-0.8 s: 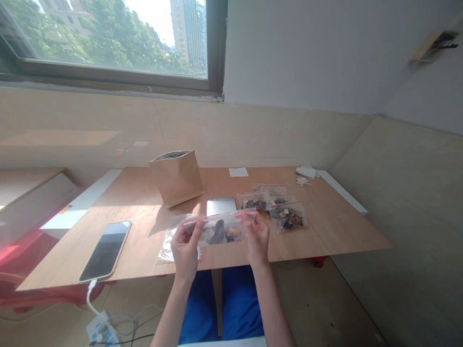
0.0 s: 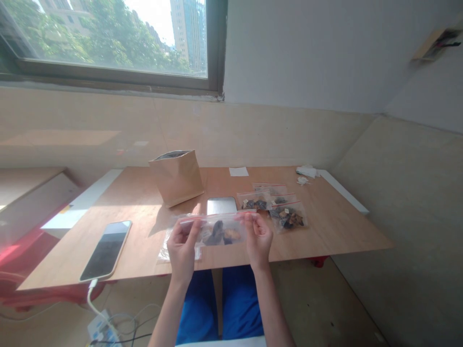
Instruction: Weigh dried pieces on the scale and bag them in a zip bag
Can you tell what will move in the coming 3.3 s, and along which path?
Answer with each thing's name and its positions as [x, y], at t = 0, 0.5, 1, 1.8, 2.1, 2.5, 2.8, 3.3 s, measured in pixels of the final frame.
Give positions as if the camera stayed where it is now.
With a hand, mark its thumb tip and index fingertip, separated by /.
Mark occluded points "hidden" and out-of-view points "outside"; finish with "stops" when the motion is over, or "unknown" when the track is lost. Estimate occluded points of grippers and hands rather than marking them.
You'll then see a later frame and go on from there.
left hand: [198, 221]/[198, 220] [204, 223]/[205, 221] [204, 222]/[203, 222] [209, 226]/[209, 224] [211, 227]/[214, 228] [213, 230]/[215, 231] [214, 229]/[216, 229] [216, 228]/[216, 227]
right hand: [247, 215]/[237, 219] [240, 216]/[234, 215] [239, 218]/[233, 219] [231, 222]/[228, 225] [231, 223]/[228, 225] [225, 228]/[224, 229] [226, 226]/[225, 229] [222, 226]/[220, 229]

